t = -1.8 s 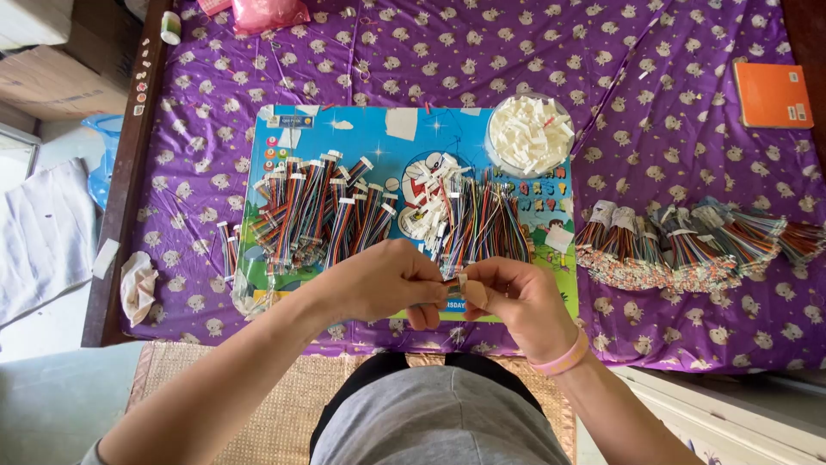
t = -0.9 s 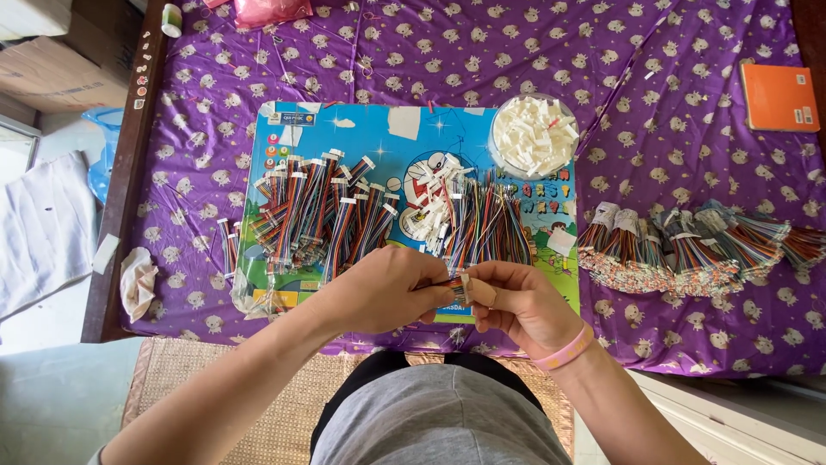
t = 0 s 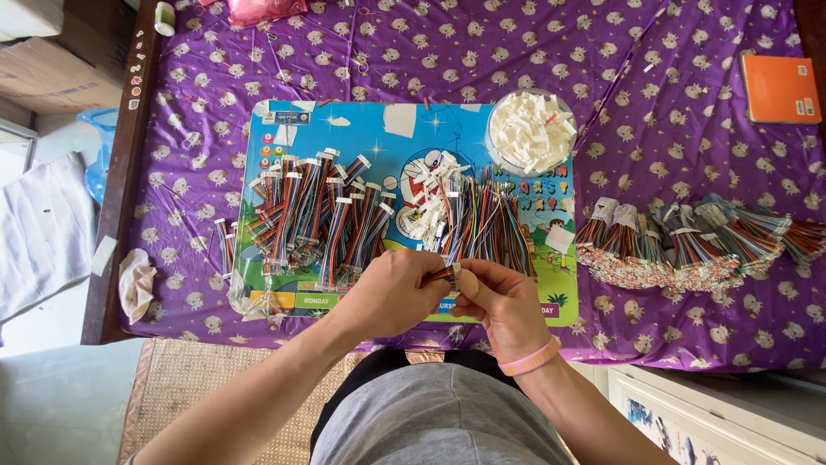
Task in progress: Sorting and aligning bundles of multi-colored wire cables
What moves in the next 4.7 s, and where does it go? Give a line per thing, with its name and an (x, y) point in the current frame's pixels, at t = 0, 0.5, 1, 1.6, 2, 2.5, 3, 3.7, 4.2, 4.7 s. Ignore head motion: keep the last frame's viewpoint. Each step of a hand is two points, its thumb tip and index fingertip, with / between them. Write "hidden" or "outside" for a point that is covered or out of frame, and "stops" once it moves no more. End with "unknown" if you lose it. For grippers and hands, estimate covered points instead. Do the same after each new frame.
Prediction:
multi-colored wire bundle: (441, 274) (340, 227) stops
multi-colored wire bundle: hidden hidden hidden hidden (457, 225) (444, 228) (441, 222) (441, 214) (445, 220) (434, 271)
handful of white plastic connectors: hidden hidden (549, 126) (511, 213) (492, 258) (499, 293) (498, 296) (495, 300) (486, 308) (511, 307)
left hand: (443, 285)/(433, 301) (353, 202)/(333, 173) (385, 234)/(388, 227) (456, 256)/(449, 260) (437, 225)/(439, 208) (429, 217)/(441, 227) (472, 257)/(466, 271) (477, 250)/(477, 262) (471, 239)/(472, 256) (449, 205)/(458, 221)
right hand: (461, 274)/(457, 267) (540, 143)/(551, 131) (535, 127)/(537, 126) (520, 186)/(516, 191) (481, 234)/(463, 230) (474, 273)/(449, 278) (462, 284)/(452, 279) (476, 271)/(468, 285) (460, 280)/(456, 295) (480, 274)/(468, 293)

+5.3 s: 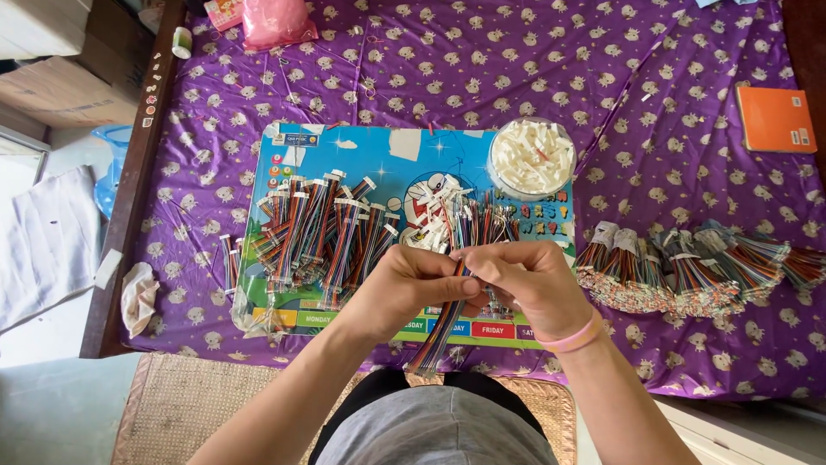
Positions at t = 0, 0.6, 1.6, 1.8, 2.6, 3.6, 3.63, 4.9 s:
multi-colored wire bundle: (444, 319) (429, 312) (436, 298) (428, 293) (421, 306) (418, 322) (418, 323) (405, 346)
handful of white plastic connectors: (508, 315) (505, 297) (496, 292) (507, 295) (503, 301) (504, 329) (506, 329) (501, 342)
left hand: (484, 288)/(476, 300) (484, 274)/(482, 295) (488, 272)/(495, 275) (464, 268)/(473, 270) (462, 281)/(468, 284) (466, 305)/(467, 308) (464, 307)/(467, 309) (460, 338)/(465, 339)
right hand: (470, 258)/(458, 264) (474, 244)/(464, 247) (488, 257)/(458, 231) (492, 259)/(468, 251) (492, 259)/(460, 249) (475, 288)/(458, 300) (478, 287)/(462, 297) (467, 320)/(451, 292)

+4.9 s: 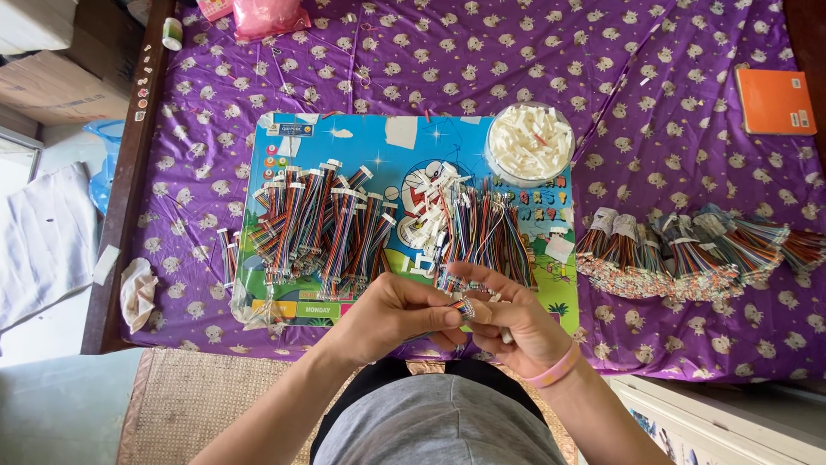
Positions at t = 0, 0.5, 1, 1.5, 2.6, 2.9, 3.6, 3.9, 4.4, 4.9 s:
multi-colored wire bundle: (407, 331) (396, 331) (396, 331) (395, 331) (391, 327) (391, 330) (390, 329) (390, 331) stops
handful of white plastic connectors: (503, 325) (521, 326) (521, 326) (524, 326) (517, 310) (514, 310) (512, 313) (512, 314) (508, 310) (504, 315)
left hand: (461, 321)/(467, 322) (451, 319)/(458, 321) (453, 325)/(459, 326) (455, 324)/(461, 324) (455, 320)/(460, 325) (451, 323)/(455, 325) (449, 330)/(456, 327) (453, 331)/(457, 331) (450, 331)/(451, 332) (451, 337)/(454, 341)
right hand: (468, 304)/(452, 277) (479, 309)/(465, 292) (477, 312)/(465, 293) (481, 312)/(467, 293) (475, 314)/(465, 297) (469, 312)/(460, 298) (469, 320)/(462, 308) (471, 317)/(463, 309) (464, 317)/(458, 305) (465, 322)/(459, 312)

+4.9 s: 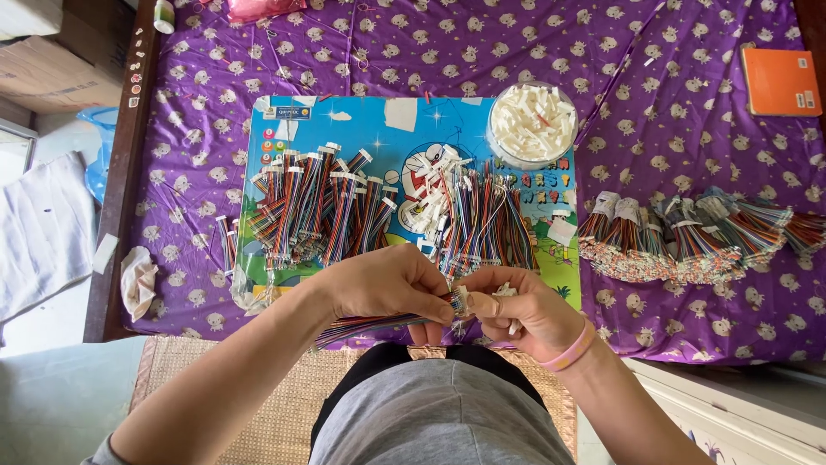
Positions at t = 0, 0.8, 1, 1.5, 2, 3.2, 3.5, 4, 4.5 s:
multi-colored wire bundle: (390, 319) (394, 313) (393, 316) (392, 316) (403, 303) (393, 274) (379, 261) (336, 213) (336, 213)
left hand: (454, 319)/(457, 323) (452, 313)/(455, 317) (451, 307)/(454, 313) (452, 300)/(459, 316) (443, 293)/(441, 320) (445, 279)/(435, 282) (420, 248)/(424, 252) (419, 231)/(421, 224) (450, 264)/(453, 267)
right hand: (468, 305)/(462, 295) (464, 301)/(462, 289) (464, 304)/(462, 295) (464, 296)/(463, 289) (464, 296)/(457, 288) (467, 276)/(463, 271) (484, 273)/(477, 265) (533, 264)/(542, 257) (520, 263)/(534, 270)

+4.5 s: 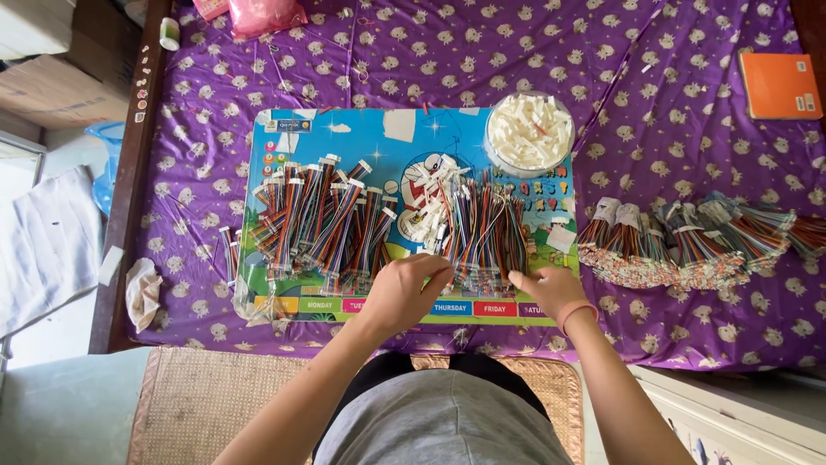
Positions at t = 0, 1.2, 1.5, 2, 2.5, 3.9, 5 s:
multi-colored wire bundle: (516, 245) (480, 196) (456, 223) (433, 227) (443, 311) (421, 321) (415, 323)
handful of white plastic connectors: hidden (516, 283) (509, 276) (504, 288) (520, 266) (518, 266) (520, 274)
left hand: (448, 272)/(451, 275) (483, 242)/(496, 263) (475, 237)/(483, 248) (404, 163)/(421, 166) (490, 255)/(481, 276) (470, 275)/(473, 283) (466, 283)/(471, 289)
right hand: (520, 271)/(535, 277) (482, 262)/(477, 266) (466, 274)/(468, 285) (467, 296)/(456, 295) (477, 231)/(466, 238) (475, 247)/(467, 252) (480, 263)/(471, 260)

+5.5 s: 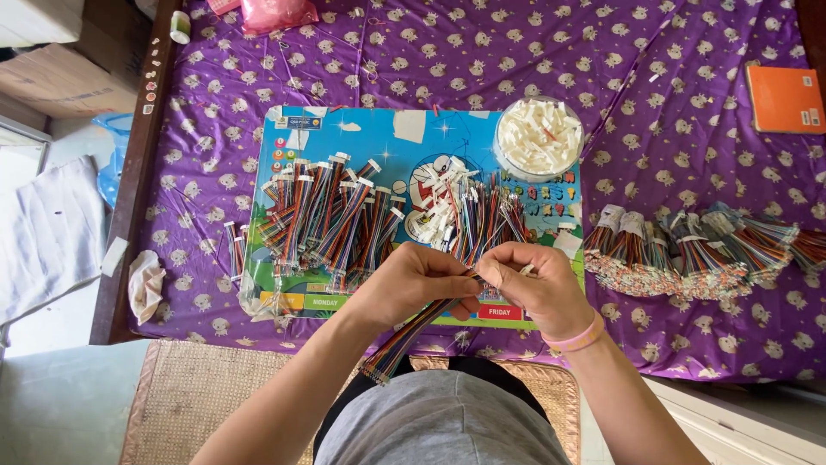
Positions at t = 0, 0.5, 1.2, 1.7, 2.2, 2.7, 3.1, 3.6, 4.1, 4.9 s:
multi-colored wire bundle: (419, 319) (426, 321) (432, 321) (427, 321) (424, 322) (430, 317) (426, 321) (424, 320) (426, 297) (425, 305)
handful of white plastic connectors: (527, 271) (529, 268) (512, 309) (510, 312) (509, 313) (509, 310) (505, 312) (500, 314) (506, 296) (502, 305)
left hand: (478, 290)/(482, 291) (480, 286)/(484, 290) (482, 277)/(485, 289) (483, 276)/(481, 291) (490, 279)/(488, 295) (494, 273)/(492, 287) (485, 272)/(483, 285) (478, 271)/(478, 287) (472, 254)/(475, 271) (465, 262)/(470, 271)
right hand: (482, 268)/(476, 271) (482, 260)/(475, 263) (480, 251)/(467, 257) (476, 252)/(467, 261) (472, 247)/(464, 266) (482, 242)/(466, 261) (479, 243)/(467, 264) (477, 246)/(465, 259) (486, 234)/(494, 298) (481, 244)/(495, 305)

